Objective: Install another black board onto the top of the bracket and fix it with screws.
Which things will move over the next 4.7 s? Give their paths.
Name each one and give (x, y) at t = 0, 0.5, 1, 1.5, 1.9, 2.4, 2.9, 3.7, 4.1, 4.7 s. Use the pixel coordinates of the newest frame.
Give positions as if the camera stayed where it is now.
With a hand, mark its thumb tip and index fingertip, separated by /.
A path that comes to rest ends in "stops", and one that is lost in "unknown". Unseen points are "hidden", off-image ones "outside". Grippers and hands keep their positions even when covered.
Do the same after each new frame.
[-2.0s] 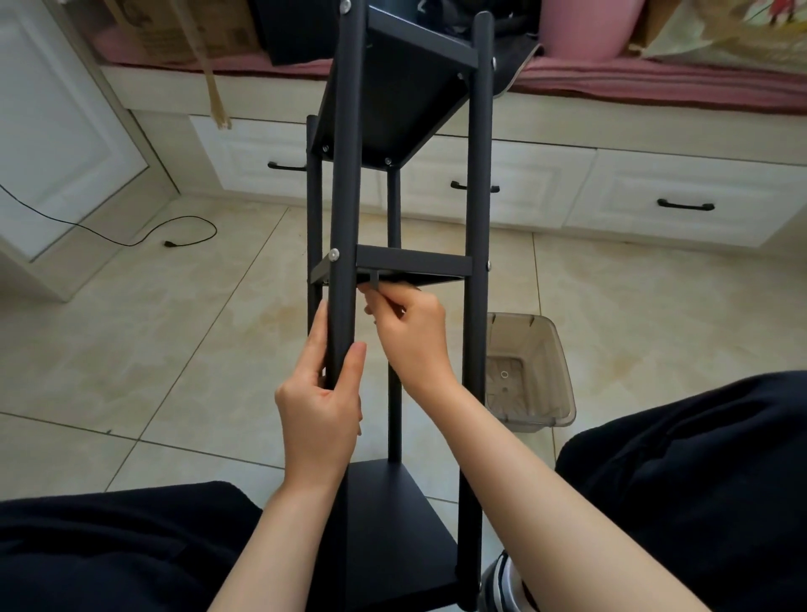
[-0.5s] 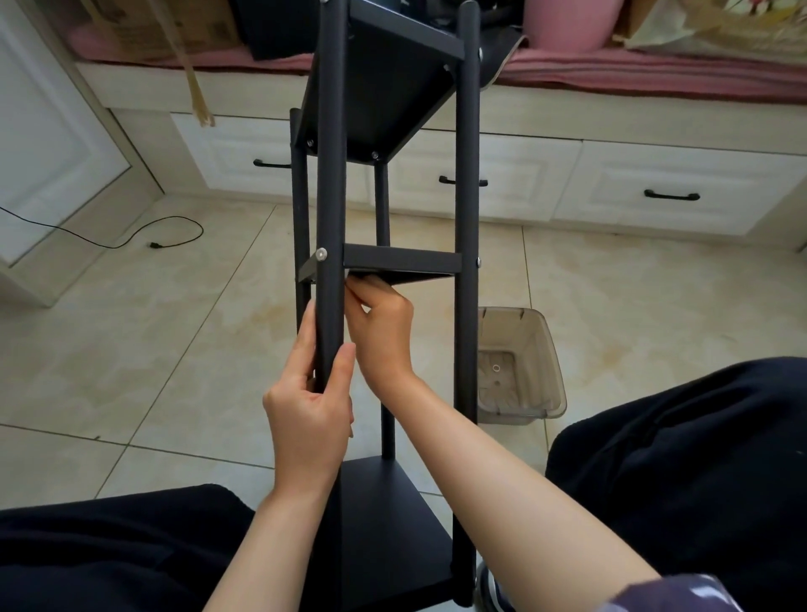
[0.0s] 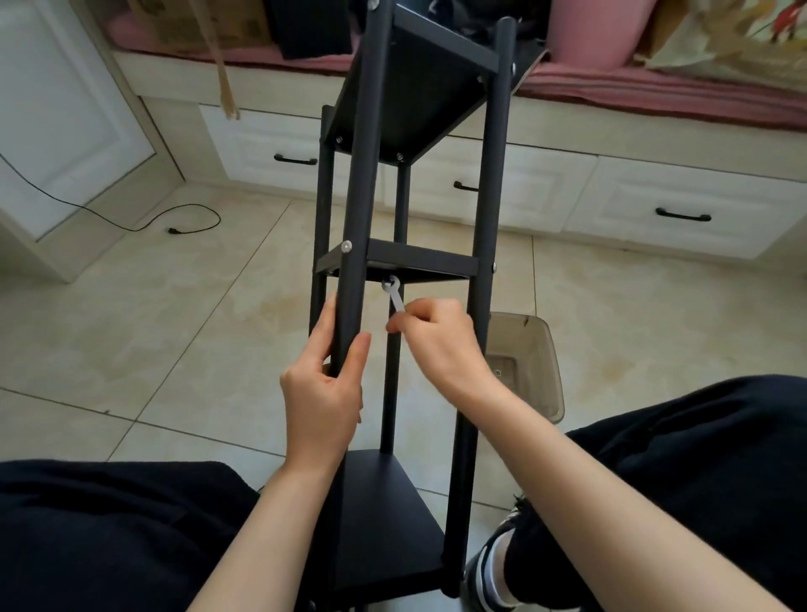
black three-tier shelf: (397, 264) (402, 262) (410, 253) (417, 238) (428, 245) (440, 246) (436, 244) stops
small silver wrench: (395, 294) (484, 218) (462, 162) (458, 144) (434, 145) (418, 143) (471, 198) (419, 272) (422, 268) (427, 267)
left hand: (367, 334)/(335, 287) (368, 339)/(341, 291) (348, 324)/(324, 286) (340, 289)/(337, 266) (435, 307)/(399, 274) (416, 325)/(400, 291) (405, 319)/(379, 272) (401, 321)/(376, 273) (400, 321)/(374, 277) (408, 326)/(385, 277)
right hand: (399, 315)/(382, 327) (499, 241)/(496, 250) (473, 194)/(469, 203) (464, 179)/(462, 189) (443, 179)/(438, 188) (435, 171)/(425, 194) (486, 213)/(465, 230) (418, 290)/(400, 293) (420, 277)/(399, 283) (423, 275)/(407, 283)

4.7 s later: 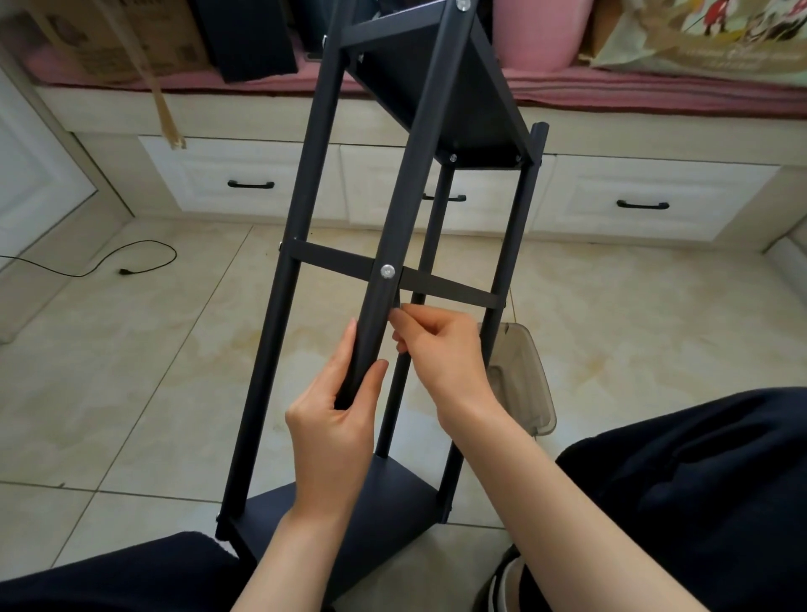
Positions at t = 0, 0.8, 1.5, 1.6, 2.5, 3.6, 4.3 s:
black three-tier shelf: (397, 278) (386, 274) (383, 275) (385, 275) (378, 274) (373, 272) (365, 272)
small silver wrench: (397, 300) (379, 294) hidden hidden (371, 297) hidden (350, 299)
left hand: (383, 369)/(353, 317) (366, 363)/(336, 315) (357, 366)/(327, 317) (360, 367)/(329, 317) (346, 360)/(321, 314) (338, 355)/(311, 312) (333, 359)/(307, 313)
right hand: (394, 308)/(378, 320) (375, 302)/(363, 320) (356, 298)/(350, 297) (358, 297)/(352, 296) (373, 308)/(355, 316) (346, 293)/(338, 298) (347, 316)/(331, 326)

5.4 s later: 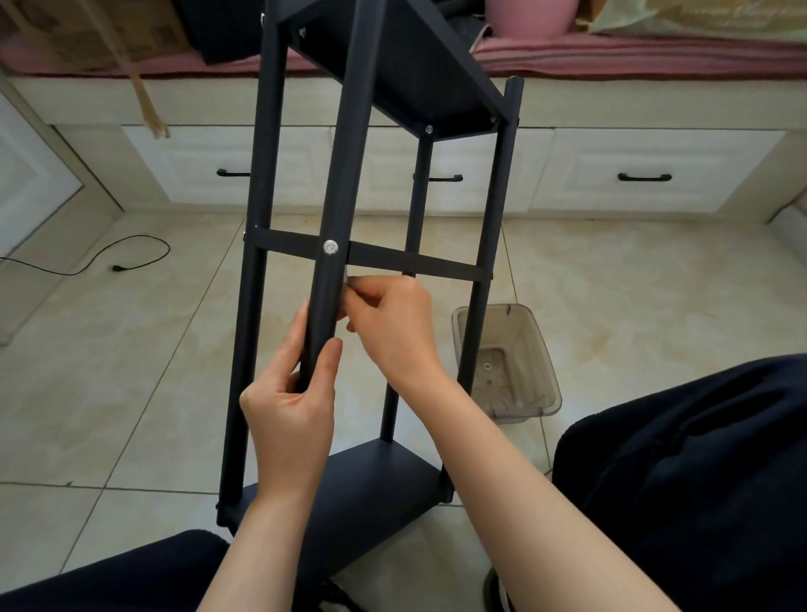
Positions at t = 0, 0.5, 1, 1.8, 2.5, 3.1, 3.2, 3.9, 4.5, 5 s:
small silver wrench: (345, 276) (345, 276) (344, 276) (352, 275) (356, 284) (359, 292) (389, 308) (447, 358) (480, 386) (480, 386)
left hand: (334, 345)/(307, 299) (332, 342)/(302, 299) (333, 340)/(301, 297) (333, 345)/(303, 302) (336, 347)/(309, 305) (327, 341)/(297, 300) (325, 337)/(295, 299) (321, 338)/(298, 296) (342, 348)/(313, 303) (311, 343)/(278, 305)
right hand: (344, 284)/(331, 303) (331, 276)/(317, 290) (335, 292)/(323, 303) (364, 285)/(343, 298) (340, 295)/(322, 295) (357, 316)/(346, 311) (386, 331)/(374, 329) (514, 365)/(523, 372) (505, 219)/(490, 234) (476, 199)/(468, 220)

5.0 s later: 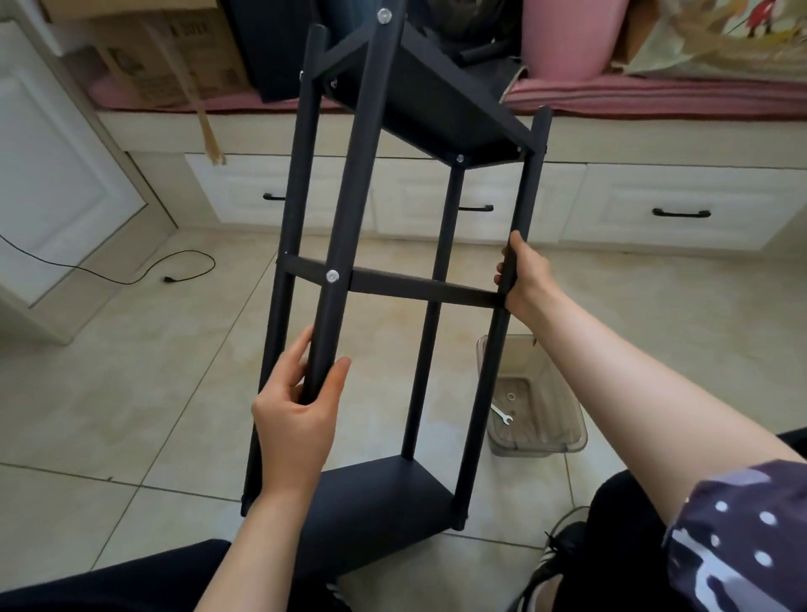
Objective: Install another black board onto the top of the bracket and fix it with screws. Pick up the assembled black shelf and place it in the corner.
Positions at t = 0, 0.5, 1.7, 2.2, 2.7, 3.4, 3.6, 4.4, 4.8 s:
black three-tier shelf: (388, 283) (374, 270) (362, 364) (358, 263) (348, 194) (311, 78) outside hidden hidden
left hand: (344, 364)/(316, 327) (286, 347)/(278, 338) (168, 283)/(170, 287) (191, 132)/(206, 132) (239, 100)/(243, 101) (167, 27)/(194, 33) outside unknown
right hand: (506, 233)/(496, 252) (486, 195)/(479, 215) (514, 270)/(508, 267) (486, 135)/(492, 68) (432, 86)/(428, 97) (445, 31)/(435, 55) outside unknown

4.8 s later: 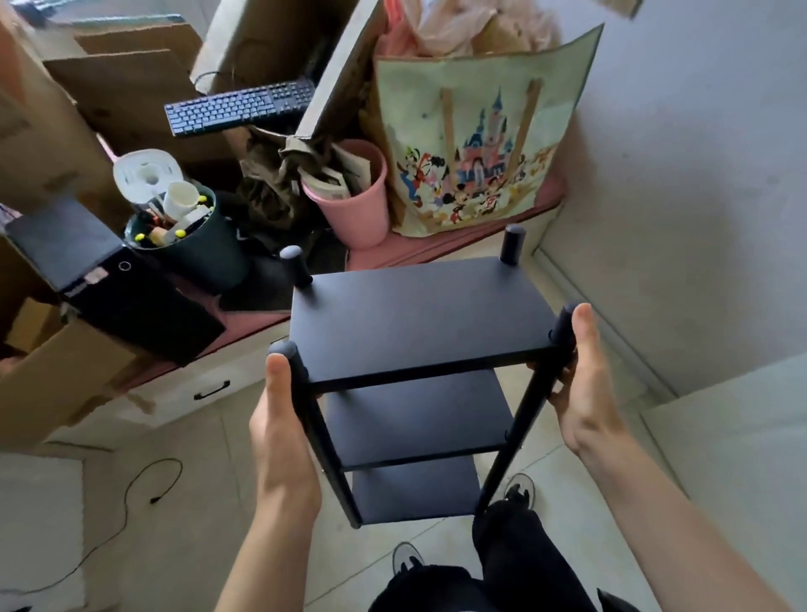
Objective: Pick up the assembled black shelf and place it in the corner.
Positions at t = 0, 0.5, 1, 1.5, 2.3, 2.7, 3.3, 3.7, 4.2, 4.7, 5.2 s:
black three-tier shelf: (416, 404) (639, 281) (730, 201) (704, 143) (641, 179) (610, 201) (597, 213) (596, 218) (602, 219) (606, 217) (602, 205)
left hand: (276, 348)/(314, 344) (509, 221)/(526, 220) (608, 157)/(632, 164) (643, 87)/(618, 129) (580, 175)/(579, 169) (562, 192)/(560, 186) (550, 208)/(549, 203) (566, 195)/(552, 195) (586, 184)/(571, 188) (584, 185)/(579, 190) (587, 165)/(574, 179)
right hand: (573, 305)/(528, 322) (765, 216)/(733, 225) outside outside/(780, 132) (695, 209)/(713, 205) (646, 239)/(659, 232) (629, 246)/(640, 240) (637, 227)/(633, 230) (654, 218)/(650, 234) (662, 223)/(663, 239) (665, 212)/(650, 224)

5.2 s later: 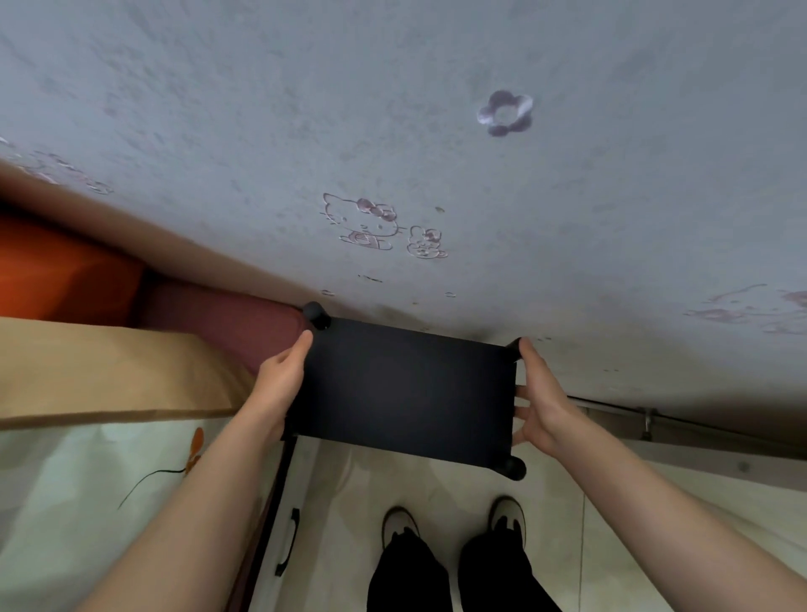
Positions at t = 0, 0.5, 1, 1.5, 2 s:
black three-tier shelf: (406, 392) (397, 384) stops
left hand: (307, 328)/(305, 341) (292, 336)/(296, 336) (303, 351)/(290, 333) (288, 407)/(285, 372) (358, 414)/(321, 409)
right hand: (522, 342)/(503, 356) (519, 330)/(500, 342) (506, 327)/(495, 340) (515, 347)/(504, 366) (478, 409)/(486, 389)

